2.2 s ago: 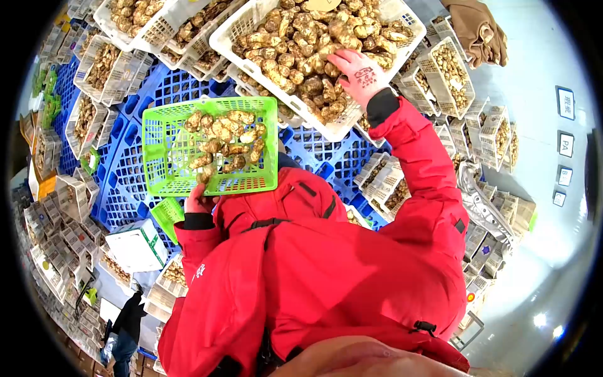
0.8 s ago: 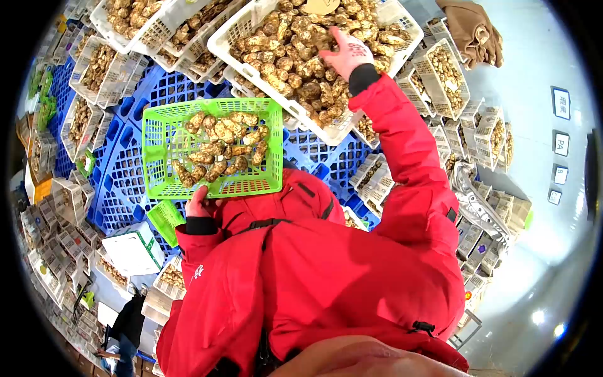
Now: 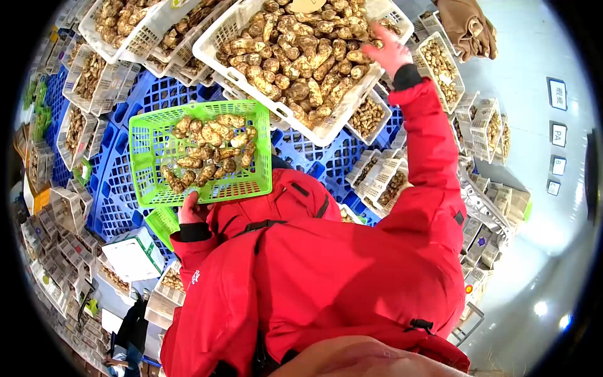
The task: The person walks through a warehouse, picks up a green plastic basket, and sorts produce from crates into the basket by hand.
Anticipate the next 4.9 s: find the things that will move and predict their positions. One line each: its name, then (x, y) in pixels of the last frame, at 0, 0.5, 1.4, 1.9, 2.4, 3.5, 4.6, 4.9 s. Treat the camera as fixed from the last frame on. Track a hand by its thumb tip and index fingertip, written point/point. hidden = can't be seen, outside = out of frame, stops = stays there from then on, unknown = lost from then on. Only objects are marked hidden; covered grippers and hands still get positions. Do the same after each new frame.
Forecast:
brown matsutake mushroom: hidden hidden (318, 72) (202, 178) hidden hidden hidden hidden
brown matsutake mushroom: hidden hidden hidden hidden hidden hidden (342, 43) (331, 56)
left hand: (193, 193)/(193, 206) (192, 194)/(199, 193) stops
right hand: (364, 46)/(371, 25) (351, 59)/(352, 41) (317, 81)/(317, 57) (328, 81)/(326, 57) (334, 79)/(332, 57) (300, 103)/(297, 83) (344, 51)/(346, 30) (340, 71)/(348, 42)

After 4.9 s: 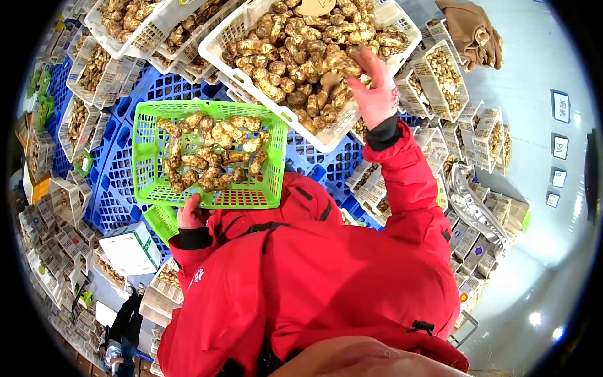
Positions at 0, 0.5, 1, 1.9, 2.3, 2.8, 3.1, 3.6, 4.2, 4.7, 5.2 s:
green plastic basket: (209, 155) (208, 156) (210, 155) (208, 155) (209, 155) (198, 153) (193, 150) (190, 156) (194, 149) stops
brown matsutake mushroom: hidden (328, 61) (266, 108) hidden hidden hidden hidden hidden hidden hidden hidden
brown matsutake mushroom: hidden hidden hidden (343, 71) (262, 116) hidden hidden hidden hidden hidden hidden
brown matsutake mushroom: hidden hidden hidden hidden hidden hidden hidden (316, 41) (213, 143) hidden hidden
brown matsutake mushroom: hidden hidden hidden hidden hidden hidden hidden hidden (290, 31) (244, 82) hidden
left hand: (192, 197)/(200, 192) (194, 198)/(200, 195) (196, 194)/(200, 194) (195, 195)/(201, 194) (194, 196)/(199, 198) (188, 194)/(191, 205) (192, 193)/(192, 192) (185, 196)/(191, 200) (183, 194)/(189, 193) stops
right hand: (352, 79)/(362, 51) (330, 71)/(339, 45) (296, 102)/(295, 68) (356, 63)/(351, 55) (310, 91)/(299, 77) (358, 72)/(356, 70) (356, 70)/(353, 59) (325, 46)/(322, 32) (283, 37)/(286, 14) (269, 63)/(267, 32) (366, 41)/(371, 29)

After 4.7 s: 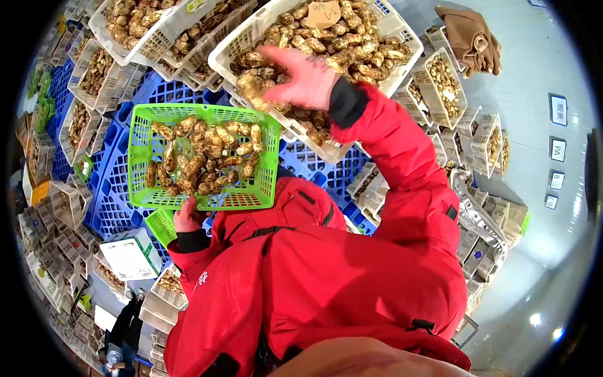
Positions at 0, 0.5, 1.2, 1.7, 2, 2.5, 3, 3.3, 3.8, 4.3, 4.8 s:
green plastic basket: (204, 157) (202, 157) (200, 156) (195, 158) (197, 157) (192, 165) (185, 174) (184, 174) (185, 167) (192, 162) (195, 160)
brown matsutake mushroom: hidden hidden hidden (302, 48) (255, 107) hidden hidden hidden hidden hidden hidden
right hand: (277, 73)/(275, 42) (368, 50)/(373, 39) (289, 36)/(292, 22) (297, 55)/(301, 41) (295, 75)/(288, 55) (273, 72)/(271, 56) (198, 154)/(191, 139) (197, 157)/(189, 140) (193, 160)/(194, 146) (300, 79)/(298, 59) (325, 76)/(321, 71)

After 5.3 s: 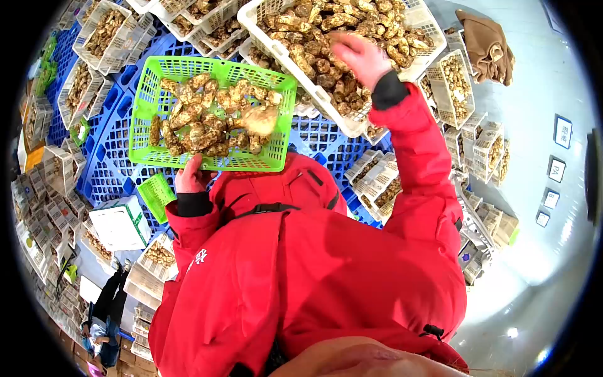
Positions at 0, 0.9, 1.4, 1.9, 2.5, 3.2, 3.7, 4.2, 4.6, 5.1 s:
brown matsutake mushroom: hidden hidden (344, 53) (233, 117) (250, 117) (249, 114) (251, 114) (251, 114) hidden hidden
brown matsutake mushroom: hidden hidden hidden hidden hidden hidden (363, 57) (360, 48) (249, 96) hidden
right hand: (336, 53)/(331, 38) (334, 57)/(330, 41) (352, 60)/(350, 47) (332, 34)/(333, 21) (372, 39)/(375, 26) (385, 46)/(389, 29) (362, 63)/(367, 49) (376, 44)/(367, 42) (312, 50)/(311, 35) (323, 50)/(320, 31)

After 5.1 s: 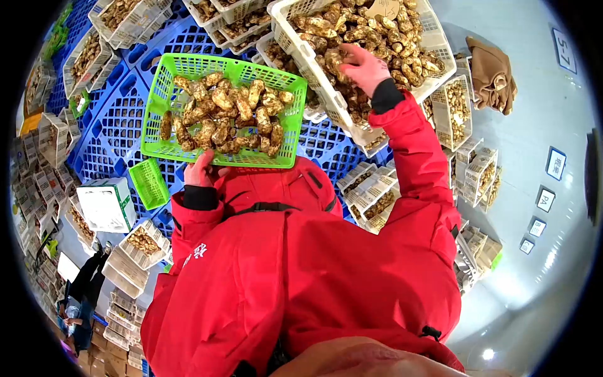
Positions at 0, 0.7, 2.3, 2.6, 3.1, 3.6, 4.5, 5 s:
green plastic basket: (223, 111) (223, 111) (233, 104) (225, 107) (220, 122) (211, 136) (72, 290) (146, 285)
brown matsutake mushroom: hidden hidden (368, 26) (306, 70) hidden hidden hidden hidden
left hand: (206, 152)/(210, 154) (221, 163)/(216, 155) (232, 153)/(221, 146) (229, 152)/(224, 149) (240, 155)/(238, 156) (255, 132)/(259, 133) (322, 252)/(319, 246) (283, 325)/(284, 320)
right hand: (346, 66)/(345, 46) (360, 55)/(356, 42) (359, 27)/(361, 21) (316, 73)/(307, 60) (263, 63)/(257, 57) (250, 81)/(243, 87) (53, 270)/(57, 266) (122, 291)/(120, 286)

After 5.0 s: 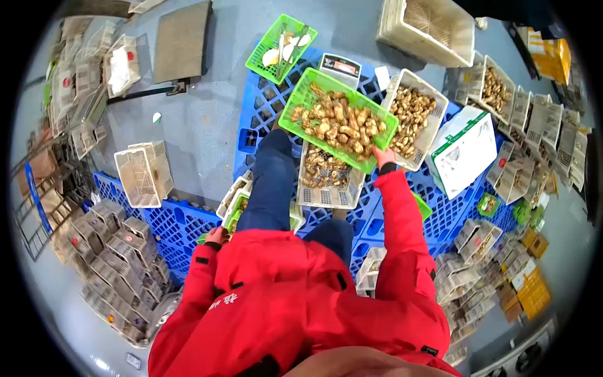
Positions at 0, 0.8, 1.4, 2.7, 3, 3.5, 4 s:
green plastic basket: (338, 120) (332, 99) (332, 99) (332, 99) (332, 99) (332, 99) hidden
left hand: (221, 227)/(223, 229) (194, 158)/(198, 166) (199, 150)/(198, 158) (238, 145)/(235, 148) (289, 153)/(285, 150) (386, 236)/(381, 232) (400, 282)/(397, 281)
right hand: (374, 147)/(375, 144) (351, 138)/(350, 137) (323, 134)/(321, 135) (365, 221)/(364, 216) (341, 273)/(341, 269) (342, 321)/(343, 319) (340, 369)/(341, 365)

